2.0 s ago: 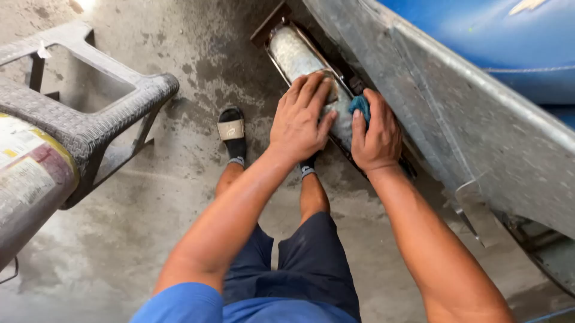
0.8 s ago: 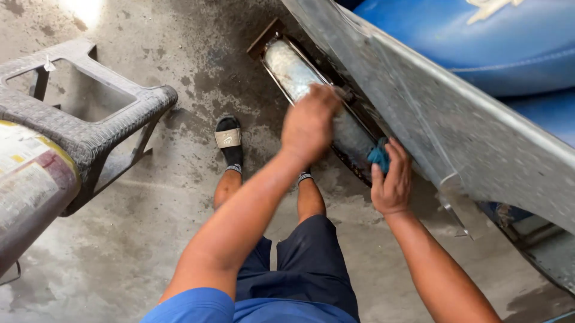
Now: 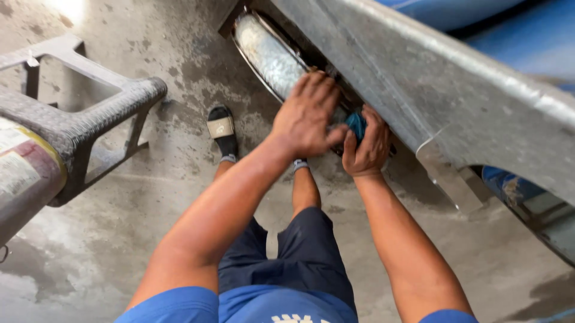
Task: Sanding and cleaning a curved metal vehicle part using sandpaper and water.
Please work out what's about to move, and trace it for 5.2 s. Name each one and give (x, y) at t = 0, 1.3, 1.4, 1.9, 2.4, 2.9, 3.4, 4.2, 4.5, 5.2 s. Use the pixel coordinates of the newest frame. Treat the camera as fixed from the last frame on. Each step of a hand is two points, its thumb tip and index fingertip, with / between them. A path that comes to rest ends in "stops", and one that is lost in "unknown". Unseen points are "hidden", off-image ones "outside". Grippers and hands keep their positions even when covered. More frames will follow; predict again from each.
blue rag: (357, 125) (354, 127) (354, 126) (353, 128) (357, 125) (355, 130) (355, 133) (358, 136) stops
left hand: (346, 128)/(333, 83) (304, 89)/(312, 74) (293, 77)/(302, 64) (314, 108)/(322, 93) (340, 135)/(348, 122) (323, 123)/(334, 114) (318, 120)/(332, 108) (332, 140)/(342, 125) (283, 58)/(292, 49) (310, 102)/(321, 93)
right hand: (350, 131)/(363, 111) (347, 130)/(363, 110) (347, 130)/(363, 111) (349, 129)/(364, 110) (346, 133)/(362, 110) (347, 134)/(364, 112) (347, 137)/(364, 116) (347, 141)/(366, 120) (352, 140)/(368, 121) (355, 139)/(371, 121)

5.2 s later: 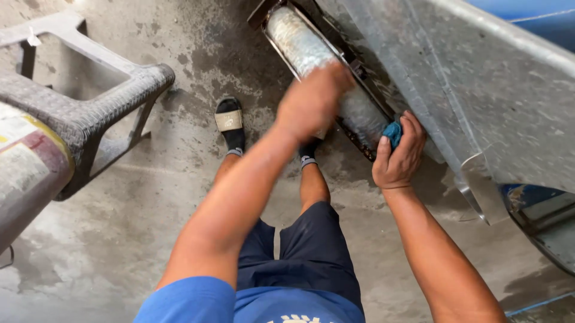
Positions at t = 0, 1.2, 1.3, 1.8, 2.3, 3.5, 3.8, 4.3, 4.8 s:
folded dark sandpaper: hidden (329, 67) (336, 76) (344, 95) (325, 109) outside outside hidden hidden
blue rag: (393, 134) (350, 53) (353, 55) (357, 58) (344, 66) (101, 261) outside outside outside
left hand: (334, 94)/(346, 84) (325, 83)/(319, 56) (330, 93)/(325, 64) (343, 114)/(335, 87) (323, 127)/(324, 107) outside outside (45, 179)/(55, 172) outside
right hand: (386, 138)/(403, 118) (348, 60)/(362, 32) (350, 63)/(364, 35) (356, 64)/(365, 36) (342, 74)/(353, 43) (108, 268)/(92, 251) outside (56, 169)/(55, 153) outside

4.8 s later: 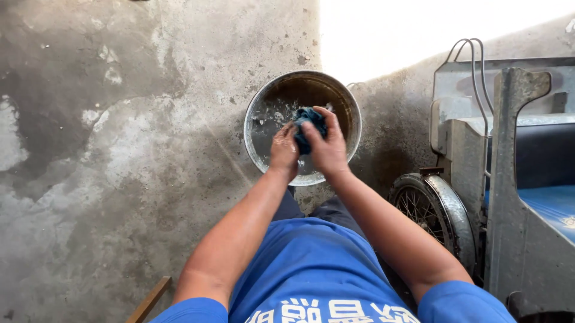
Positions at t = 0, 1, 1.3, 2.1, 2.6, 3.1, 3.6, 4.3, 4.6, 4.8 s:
folded dark sandpaper: hidden hidden (299, 133) (303, 148) (311, 146) (309, 143) (314, 145) (313, 147) (313, 147) (315, 140)
blue rag: (308, 126) (307, 136) (321, 123) (331, 151) (330, 164) (333, 165) (334, 165) (330, 162) (336, 158) (344, 161)
left hand: (292, 127)/(296, 120) (303, 140)/(310, 132) (305, 137)/(313, 135) (293, 142)/(302, 139) (296, 142)/(308, 144) (307, 157)/(312, 145) (309, 156)/(318, 147) (306, 158)/(316, 150) (300, 156)/(307, 155) (292, 152)/(301, 157)
right hand: (311, 123)/(315, 109) (310, 140)/(312, 120) (307, 115)/(314, 111) (314, 153)/(315, 140) (307, 174)/(322, 138) (315, 169)/(317, 145) (318, 168)/(318, 144) (309, 172)/(318, 143) (323, 158)/(322, 151) (332, 151)/(329, 148)

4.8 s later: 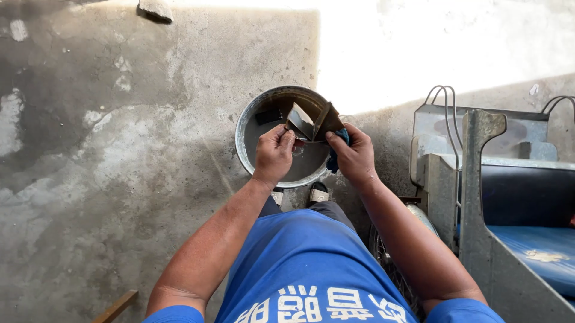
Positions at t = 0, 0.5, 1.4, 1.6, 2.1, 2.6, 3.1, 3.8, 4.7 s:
folded dark sandpaper: (314, 123) (310, 131) (304, 140) (303, 141) (301, 149) (301, 143) (299, 145) (301, 153) (357, 189)
blue rag: (338, 145) (340, 156) (322, 150) (322, 146) (323, 145) (324, 152) (328, 158) (328, 147) (385, 179)
left hand: (293, 131)/(300, 137) (288, 152)/(293, 129) (307, 146)/(308, 120) (308, 148)/(306, 127) (306, 139)/(310, 136) (293, 129)/(292, 131) (297, 137)/(297, 133) (300, 150)/(297, 135) (370, 178)/(378, 174)
right hand: (328, 134)/(326, 133) (340, 136)/(333, 126) (306, 160)/(311, 130) (311, 151)/(310, 140) (312, 150)/(309, 148) (312, 148)/(310, 141) (325, 145)/(315, 136) (312, 150)/(313, 144) (378, 186)/(398, 171)

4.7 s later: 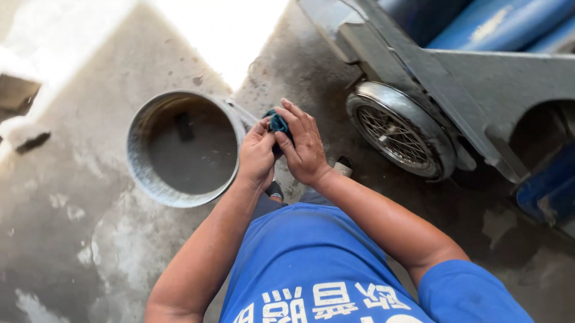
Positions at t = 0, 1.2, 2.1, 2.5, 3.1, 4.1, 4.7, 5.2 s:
folded dark sandpaper: (273, 146) (371, 106) (403, 87) (403, 91) (381, 75) hidden (394, 79) (381, 82)
blue rag: (277, 123) (399, 68) (446, 96) (438, 98) (438, 93) (435, 92) (436, 91) (440, 90)
left hand: (274, 128)/(278, 118) (370, 107)/(370, 103) (400, 96)/(407, 84) (414, 103)/(397, 88) (394, 79)/(370, 76) (365, 86)/(366, 76) (409, 78)/(382, 75) (393, 82)/(372, 85)
right hand: (278, 132)/(279, 106) (405, 83)/(392, 78) (446, 98)/(446, 98) (439, 101)/(440, 100) (439, 99)/(441, 97) (436, 97)/(438, 95) (435, 99)/(438, 96) (438, 94)/(442, 91)

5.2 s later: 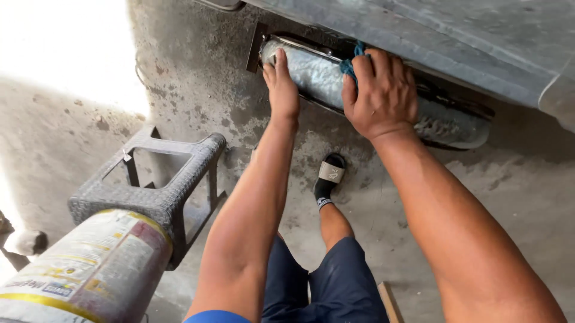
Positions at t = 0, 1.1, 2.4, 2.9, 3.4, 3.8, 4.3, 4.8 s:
folded dark sandpaper: (272, 61) (283, 74) (269, 44) (274, 53) (304, 55) (310, 59) (335, 79) hidden
blue rag: (351, 63) (344, 55) (337, 53) (341, 58) (343, 57) (344, 58) (344, 54) (346, 59)
left hand: (283, 59)/(269, 65) (293, 70)/(282, 61) (288, 53)/(258, 33) (297, 68)/(268, 44) (335, 100)/(313, 55) (343, 116)/(324, 65) (356, 147)/(343, 89) (322, 95)/(305, 57)

